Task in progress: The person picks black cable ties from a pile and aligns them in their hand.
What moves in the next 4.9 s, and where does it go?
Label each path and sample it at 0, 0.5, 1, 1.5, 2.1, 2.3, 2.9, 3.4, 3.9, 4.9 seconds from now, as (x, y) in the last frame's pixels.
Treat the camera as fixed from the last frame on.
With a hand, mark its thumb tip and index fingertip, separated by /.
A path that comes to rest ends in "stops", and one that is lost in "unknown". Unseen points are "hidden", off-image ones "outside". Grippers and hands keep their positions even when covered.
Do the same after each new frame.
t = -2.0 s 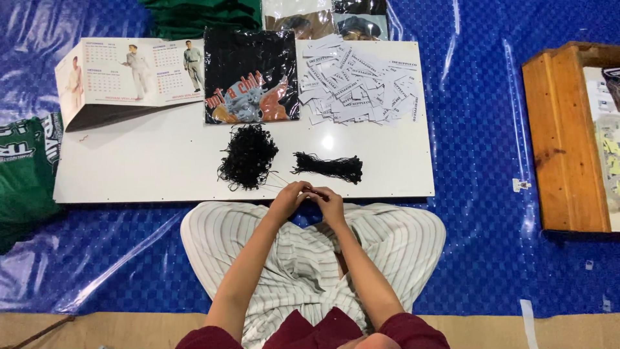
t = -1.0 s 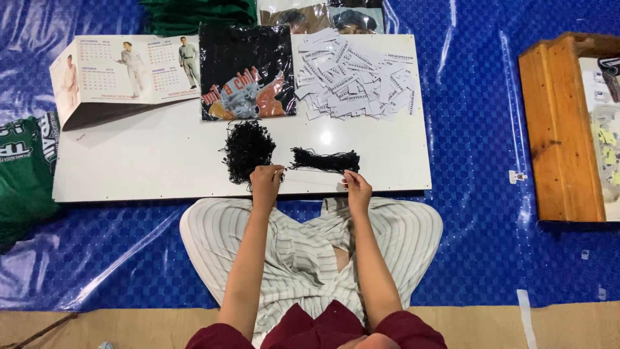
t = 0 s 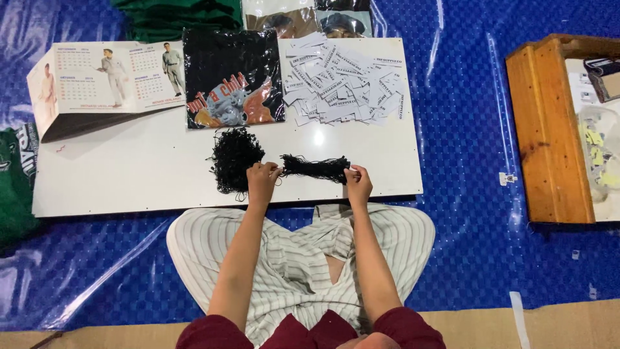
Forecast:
thin black tie: hidden (265, 180) (282, 194) (314, 181) (317, 168) hidden hidden hidden hidden hidden
thin black tie: hidden hidden hidden hidden hidden hidden (268, 188) (300, 195) (307, 181) hidden
left hand: (283, 169)/(275, 165) (264, 170)/(264, 168) (299, 198)/(303, 193) (286, 183)/(285, 180) (292, 168)/(285, 166) (283, 166)/(277, 161) (271, 185)/(267, 181) (299, 194)/(298, 191) (285, 183)/(286, 182) (280, 167)/(279, 163)
right hand: (347, 170)/(352, 168) (353, 170)/(360, 168) (297, 199)/(295, 192) (343, 180)/(347, 177) (343, 167)/(349, 166) (348, 168)/(356, 167) (343, 176)/(352, 173) (303, 194)/(305, 185) (335, 179)/(334, 178) (350, 169)/(356, 167)

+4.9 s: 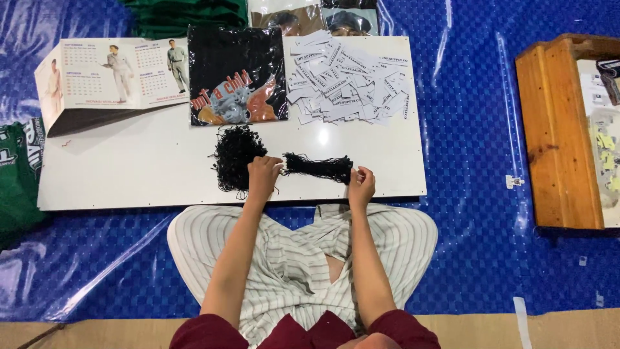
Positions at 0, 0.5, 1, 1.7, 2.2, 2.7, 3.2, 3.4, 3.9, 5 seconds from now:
thin black tie: hidden (268, 182) (272, 181) (278, 179) (297, 194) (312, 177) (318, 167) (319, 167) hidden hidden
left hand: (282, 166)/(281, 163) (272, 193)/(272, 192) (276, 194)/(276, 189) (288, 184)/(289, 182) (302, 197)/(304, 192) (277, 178)/(283, 175) (288, 166)/(289, 163) (291, 166)/(289, 163) (278, 185)/(278, 179) (272, 176)/(274, 174)
right hand: (353, 169)/(359, 168) (354, 173)/(359, 171) (355, 176)/(359, 174) (306, 192)/(307, 185) (304, 192)/(304, 188) (342, 178)/(345, 176) (350, 170)/(355, 161) (352, 170)/(356, 161) (344, 174)/(351, 167) (268, 189)/(268, 182)

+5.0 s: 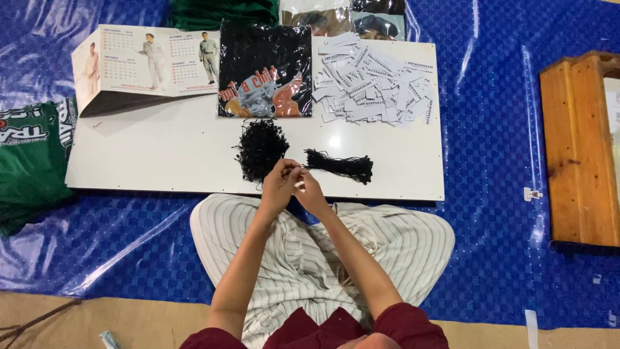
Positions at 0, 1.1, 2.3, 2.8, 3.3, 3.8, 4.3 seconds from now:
thin black tie: (294, 172) (288, 172) (337, 164) hidden hidden hidden hidden
left hand: (296, 169)/(299, 166) (229, 153)/(231, 149) (307, 159)/(306, 159) (298, 165)/(297, 160) (282, 187)/(280, 177) (269, 182)/(269, 176) (296, 193)/(296, 190)
right hand: (289, 182)/(289, 175) (295, 170)/(292, 166) (367, 169)/(367, 165) (363, 172)/(364, 167) (300, 195)/(297, 190) (289, 199)/(292, 195) (301, 195)/(304, 194)

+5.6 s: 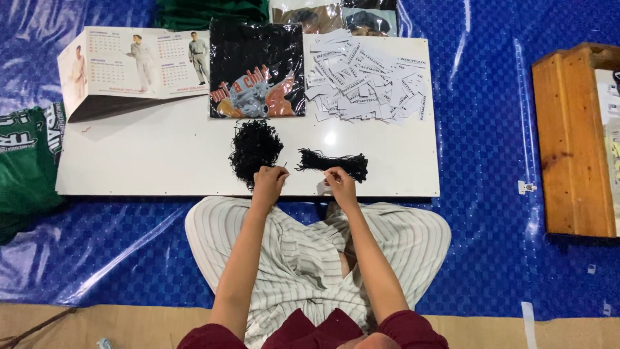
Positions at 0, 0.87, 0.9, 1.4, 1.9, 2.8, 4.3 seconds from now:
left hand: (289, 174)/(286, 174) (258, 157)/(251, 151) (257, 154)/(252, 150) (229, 145)/(236, 152) (252, 156)/(236, 153) (267, 155)/(262, 155) (301, 180)/(303, 178)
right hand: (327, 173)/(325, 173) (320, 185)/(318, 180) (320, 186)/(318, 180) (322, 184)/(318, 178) (323, 184)/(319, 178) (324, 185)/(320, 180) (347, 176)/(346, 176)

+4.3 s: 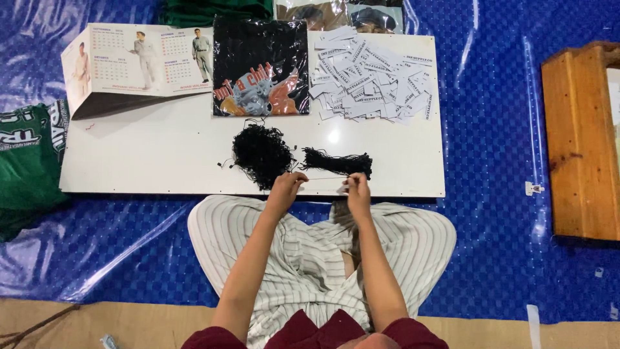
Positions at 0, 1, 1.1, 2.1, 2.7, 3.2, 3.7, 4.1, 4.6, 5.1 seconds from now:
thin black tie: hidden (288, 173) (294, 173) (337, 176) (338, 161) hidden hidden hidden hidden hidden
thin black tie: hidden hidden hidden hidden hidden hidden (274, 152) (312, 172) (322, 178) (327, 169)
left hand: (304, 181)/(307, 179) (291, 175)/(284, 168) (311, 193)/(308, 176) (302, 176)/(306, 175) (307, 157)/(307, 156) (297, 154)/(291, 147) (279, 145)/(275, 145) (315, 178)/(318, 176) (314, 177)/(315, 173) (296, 165)/(293, 163)
right hand: (351, 177)/(350, 177) (370, 179)/(368, 180) (345, 187)/(343, 188) (373, 178)/(372, 178) (370, 163)/(371, 165) (377, 168)/(378, 166) (378, 169)/(379, 168) (340, 176)/(339, 171) (330, 181)/(332, 177) (361, 171)/(365, 170)

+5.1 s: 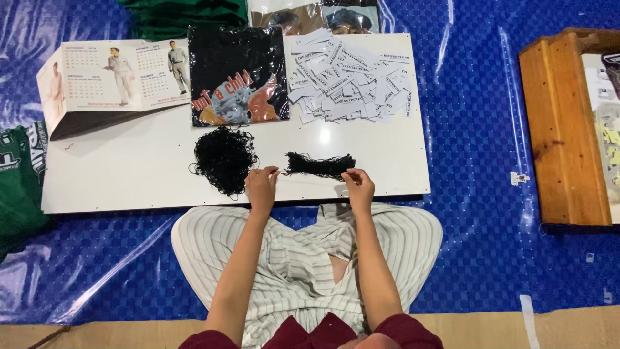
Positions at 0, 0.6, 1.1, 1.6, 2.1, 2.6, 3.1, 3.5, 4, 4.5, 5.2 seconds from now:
thin black tie: hidden hidden hidden hidden (259, 156) (259, 159) (278, 188) (284, 188) (316, 176) (319, 166) hidden
left hand: (278, 171)/(275, 169) (291, 164)/(287, 162) (254, 161)/(249, 160) (261, 161)/(255, 158) (265, 162)/(261, 161) (263, 158)/(261, 159) (305, 192)/(307, 188) (303, 191)/(301, 189) (288, 181)/(286, 178) (289, 167)/(285, 165) (283, 158)/(280, 156)
right hand: (344, 173)/(348, 171) (349, 172)/(354, 167) (350, 170)/(355, 168) (351, 172)/(355, 169) (351, 173)/(354, 170) (356, 173)/(359, 169) (308, 187)/(304, 188) (303, 191)/(303, 188) (346, 175)/(347, 174) (352, 165)/(354, 165) (354, 166)/(354, 163)

